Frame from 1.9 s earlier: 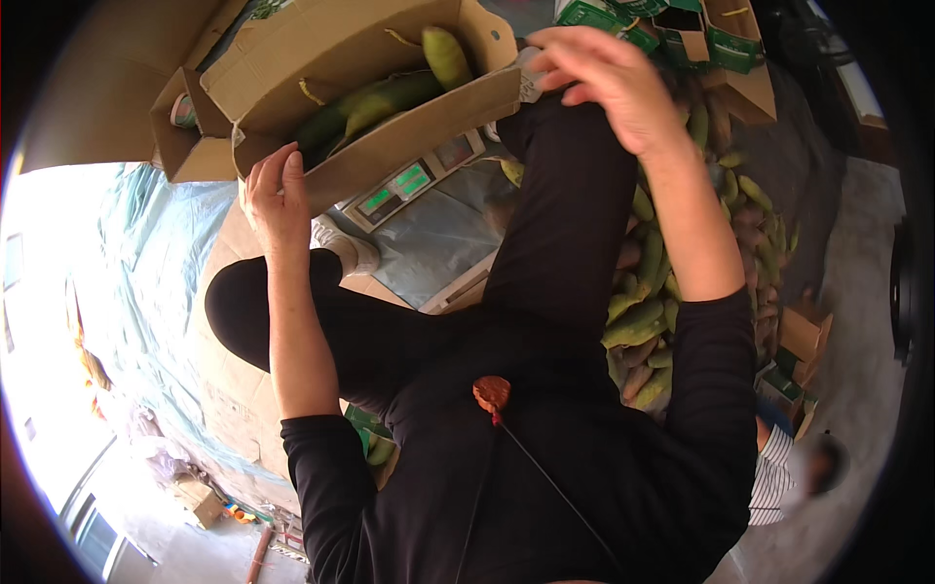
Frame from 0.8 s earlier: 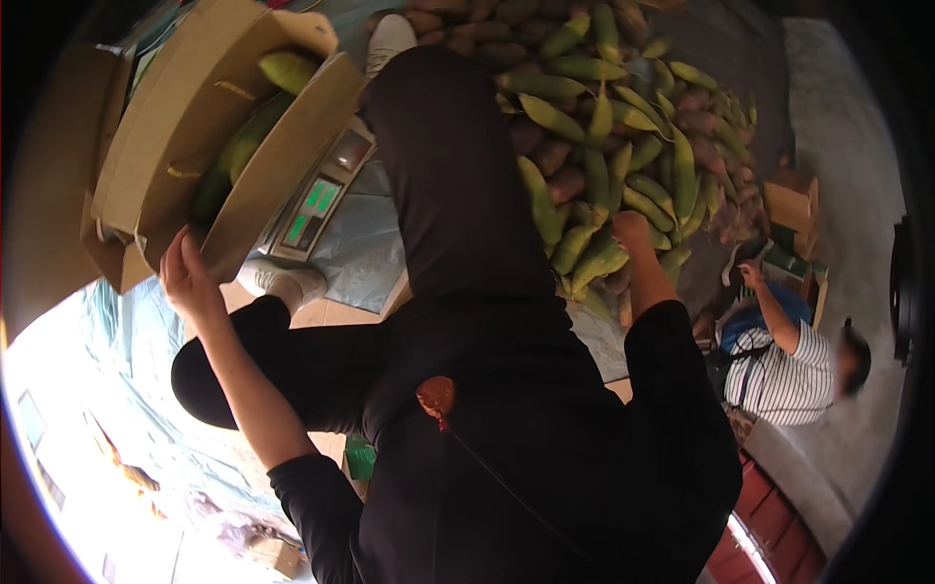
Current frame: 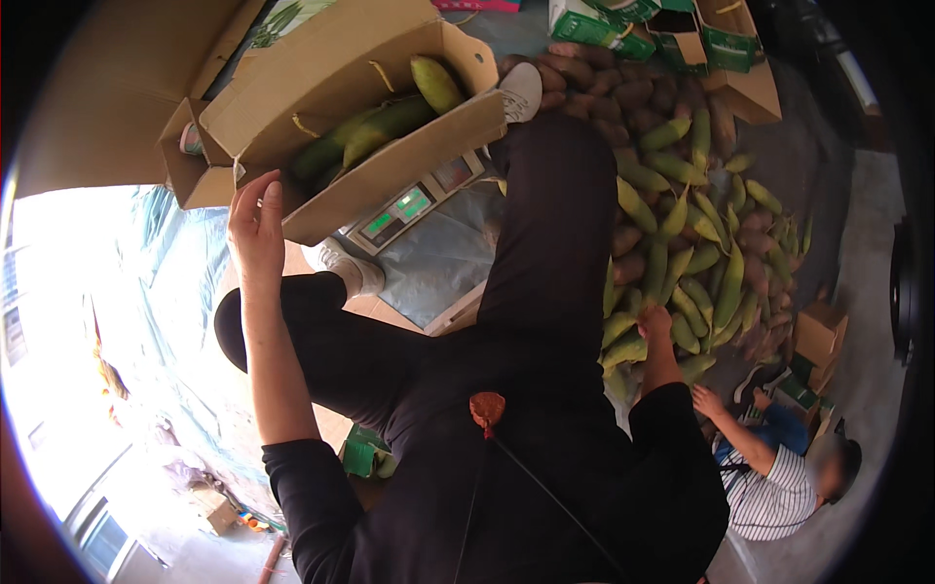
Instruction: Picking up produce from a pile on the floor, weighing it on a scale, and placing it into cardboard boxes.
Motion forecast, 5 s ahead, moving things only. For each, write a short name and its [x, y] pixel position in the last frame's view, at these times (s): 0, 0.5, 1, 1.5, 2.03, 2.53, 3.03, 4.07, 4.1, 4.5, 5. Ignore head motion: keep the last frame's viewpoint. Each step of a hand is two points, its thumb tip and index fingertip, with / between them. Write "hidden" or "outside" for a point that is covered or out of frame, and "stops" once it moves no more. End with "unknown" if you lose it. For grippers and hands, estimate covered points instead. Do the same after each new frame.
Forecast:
cardboard box of green radishes: [365, 131] [369, 126] [368, 122] [349, 128] [205, 229] [272, 391] [336, 435] hidden hidden hidden hidden
left hand: [272, 183]/[271, 173] [247, 182]/[225, 174] [275, 194]/[267, 184] [264, 205]/[267, 202] [150, 297]/[158, 297] [257, 445]/[267, 449] [298, 481]/[292, 484] [378, 404]/[367, 390] [384, 409]/[370, 396] [379, 377]/[371, 373] [298, 317]/[297, 313]
right hand: [650, 304]/[649, 307] [660, 248]/[658, 247] [496, 59]/[498, 44] [462, 54]/[459, 45] [217, 69]/[225, 56] [277, 349]/[273, 307] [263, 394]/[258, 383] [646, 170]/[644, 160] [638, 171]/[636, 161] [619, 183]/[618, 174] [614, 159]/[610, 151]

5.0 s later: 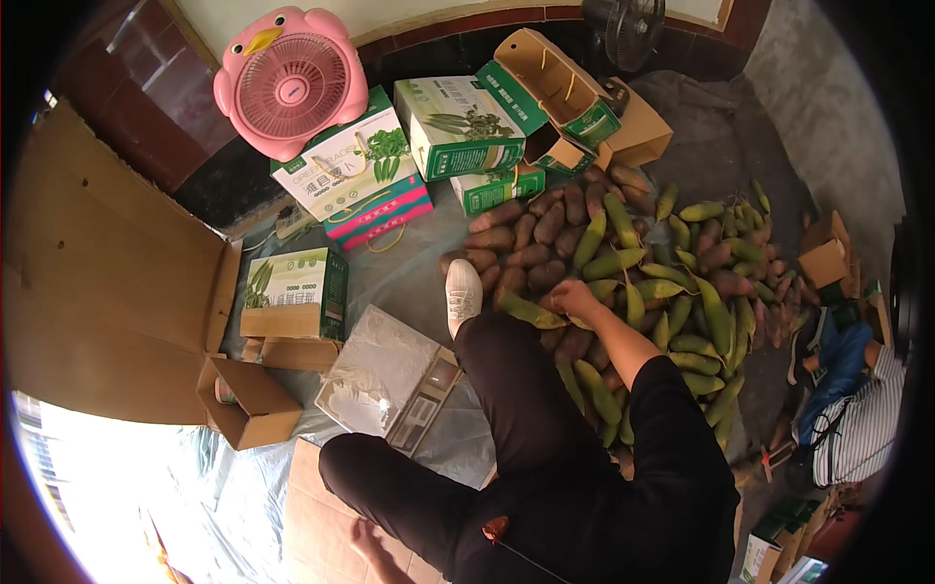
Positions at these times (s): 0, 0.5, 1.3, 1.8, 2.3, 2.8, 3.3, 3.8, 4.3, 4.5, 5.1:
green carton with yellow rope handles: [552, 88] [552, 88] [555, 80] [589, 91] [549, 137] [317, 350] [335, 368] [347, 374] [353, 366] stops
left hand: [364, 518]/[363, 515] [292, 417]/[288, 405] [297, 407]/[294, 396] [305, 401]/[300, 387] [334, 416]/[317, 391] [355, 442]/[329, 414] [342, 439]/[337, 431] [352, 422]/[347, 412] [360, 422]/[353, 412] [358, 424]/[350, 412] [361, 419]/[357, 408]
right hand: [558, 299]/[554, 294] [577, 191]/[575, 189] [593, 113]/[602, 115] [632, 89]/[646, 81] [687, 106]/[662, 74] [393, 221]/[374, 210] [488, 251]/[480, 232] [645, 353]/[649, 350] [658, 394]/[659, 396] [654, 397]/[657, 398] [619, 246]/[613, 241]

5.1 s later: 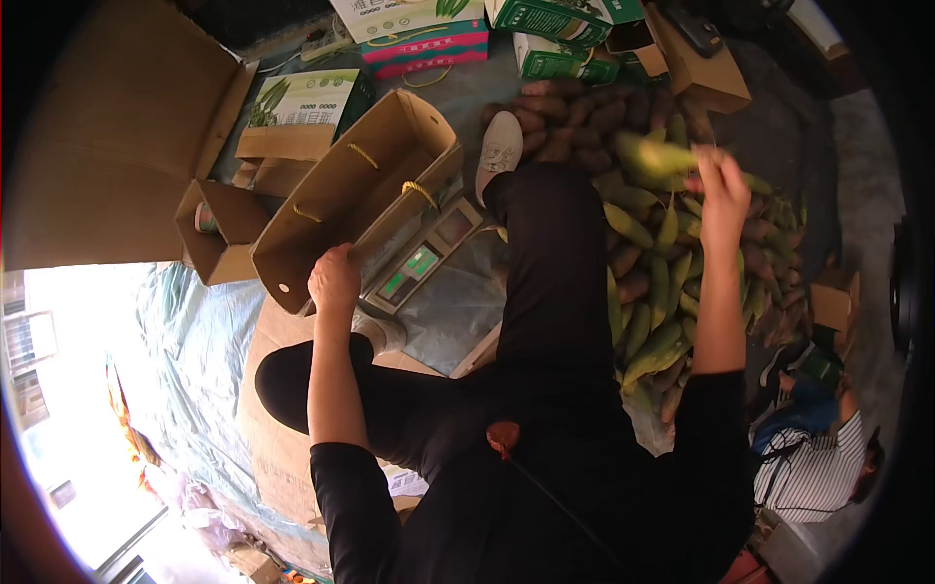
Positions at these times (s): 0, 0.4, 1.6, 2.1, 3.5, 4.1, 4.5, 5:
green carton with yellow rope handles: [361, 197] [354, 207] [357, 205] [332, 207] [364, 196] [372, 186] [369, 184] [360, 203]
pale green radish: [657, 158] [384, 124] hidden hidden hidden hidden hidden hidden
long green radish: [654, 355] [654, 355] [654, 355] [637, 345] [655, 171] [313, 213] hidden hidden
left hand: [352, 259]/[349, 247] [352, 260]/[349, 248] [350, 260]/[345, 248] [333, 264]/[327, 251] [359, 264]/[353, 250] [354, 258]/[346, 248] [351, 261]/[343, 256] [347, 262]/[337, 253]
right hand: [705, 152]/[698, 146] [398, 72]/[393, 72] [680, 271]/[683, 270] [628, 363]/[636, 364] [654, 215]/[669, 184] [322, 200]/[326, 196] [301, 220]/[295, 208] [636, 214]/[639, 207]

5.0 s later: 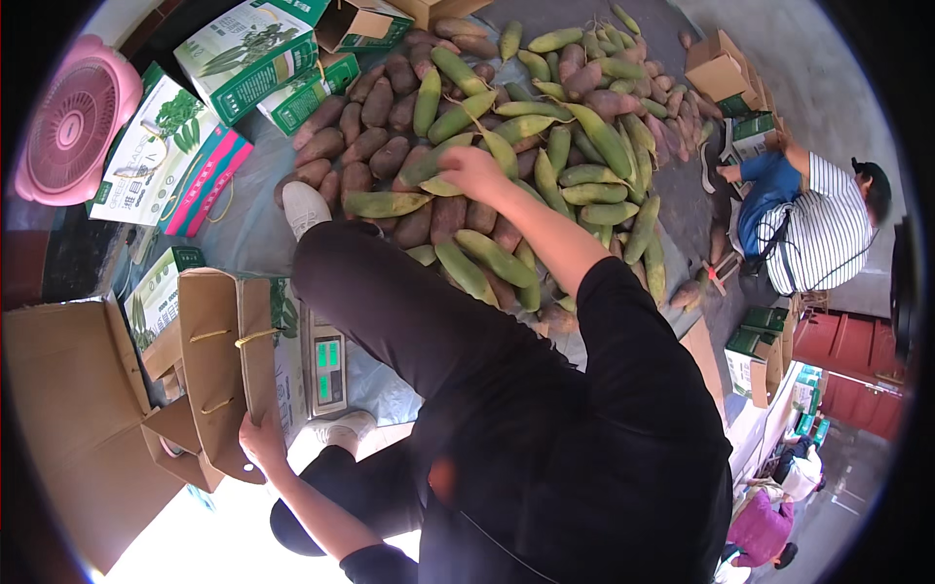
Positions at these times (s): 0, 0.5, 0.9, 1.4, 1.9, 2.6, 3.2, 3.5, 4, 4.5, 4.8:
green carton with yellow rope handles: [237, 365] [230, 373] [231, 371] [232, 371] [234, 369] [230, 366] [235, 371] [236, 396] [227, 371] [226, 373] [233, 367]
green radish with thin roots: [593, 193] [593, 193] [599, 179] [591, 176] [579, 179] [232, 187] hidden hidden hidden hidden hidden
right hand: [444, 177]/[444, 167] [571, 215]/[570, 208] [574, 204]/[572, 193] [566, 199]/[567, 193] [569, 190]/[572, 189] [248, 118]/[238, 118] [190, 356]/[188, 348] [187, 350]/[188, 343] [506, 236]/[505, 233] [584, 226]/[587, 212] [589, 217]/[589, 204]

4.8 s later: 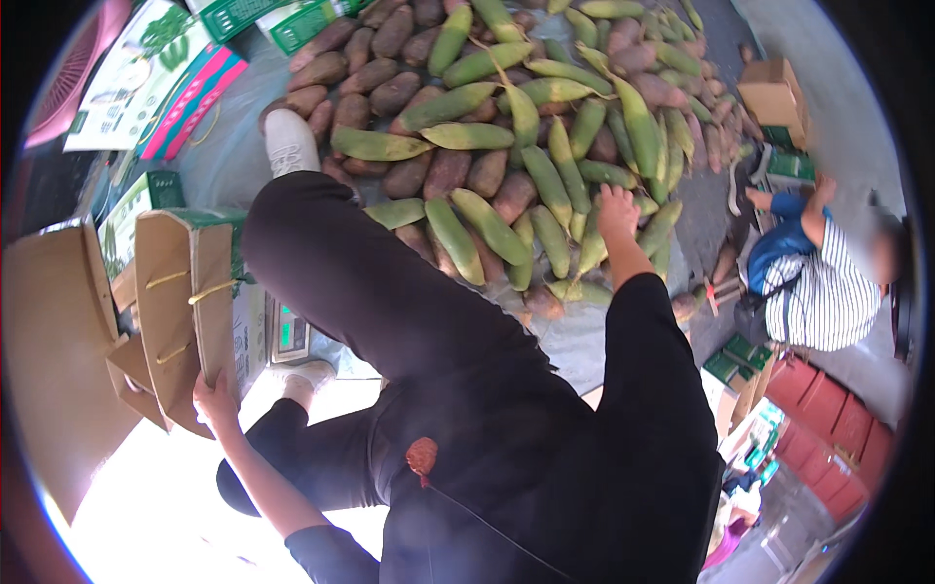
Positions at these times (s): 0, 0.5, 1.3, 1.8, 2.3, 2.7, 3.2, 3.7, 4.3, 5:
green carton with yellow rope handles: [193, 314] [176, 322] [169, 354] [184, 332] [189, 330] [190, 323] [182, 310] [171, 344] [170, 360] [179, 332]
smooth green radish: [637, 206] [613, 188] [83, 268] hidden hidden hidden hidden hidden hidden hidden
tapered green radish with long tail: [523, 115] [523, 115] [523, 115] [523, 115] [523, 115] [515, 113] [529, 113] [519, 113] [84, 293] hidden
right hand: [603, 204]/[606, 190] [611, 203]/[619, 181] [117, 150]/[113, 106] [205, 177]/[216, 145] [519, 184]/[522, 178] [514, 109]/[528, 94] [501, 82]/[504, 83] [562, 80]/[553, 80] [45, 200]/[56, 218] [316, 52]/[314, 46]

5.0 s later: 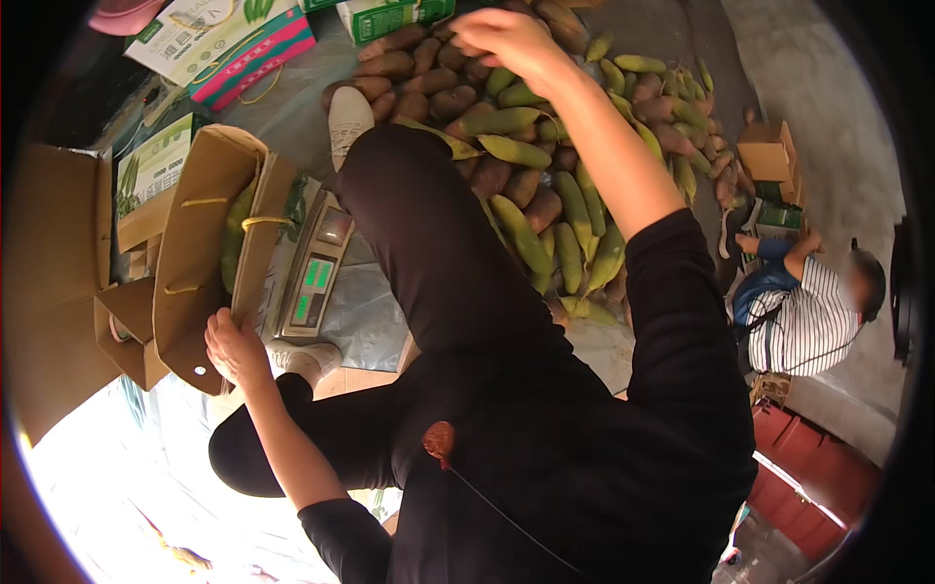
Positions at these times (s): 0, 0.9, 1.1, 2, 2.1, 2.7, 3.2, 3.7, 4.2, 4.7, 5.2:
short green radish: hidden [578, 268] [589, 270] [518, 94] [452, 59] hidden hidden hidden hidden hidden hidden
slender green radish: hidden [586, 194] [586, 194] [586, 194] [586, 194] [586, 194] [586, 194] [586, 194] [590, 192] [575, 188] [551, 180]
left hand: [242, 320]/[229, 315] [237, 336]/[221, 329] [243, 326]/[230, 320] [245, 342]/[210, 319] [249, 344]/[210, 323] [268, 352]/[216, 334] [261, 349]/[210, 333] [252, 361]/[203, 346] [260, 354]/[212, 336] [263, 358]/[213, 341] [251, 366]/[202, 354]
right hand: [454, 36]/[444, 32] [573, 251]/[576, 243] [579, 249]/[581, 246] [547, 74]/[545, 52] [502, 34]/[499, 9] [189, 164]/[190, 134] [566, 155]/[565, 153] [581, 237]/[588, 238] [583, 222]/[598, 216] [573, 210]/[578, 212] [572, 200]/[570, 197]

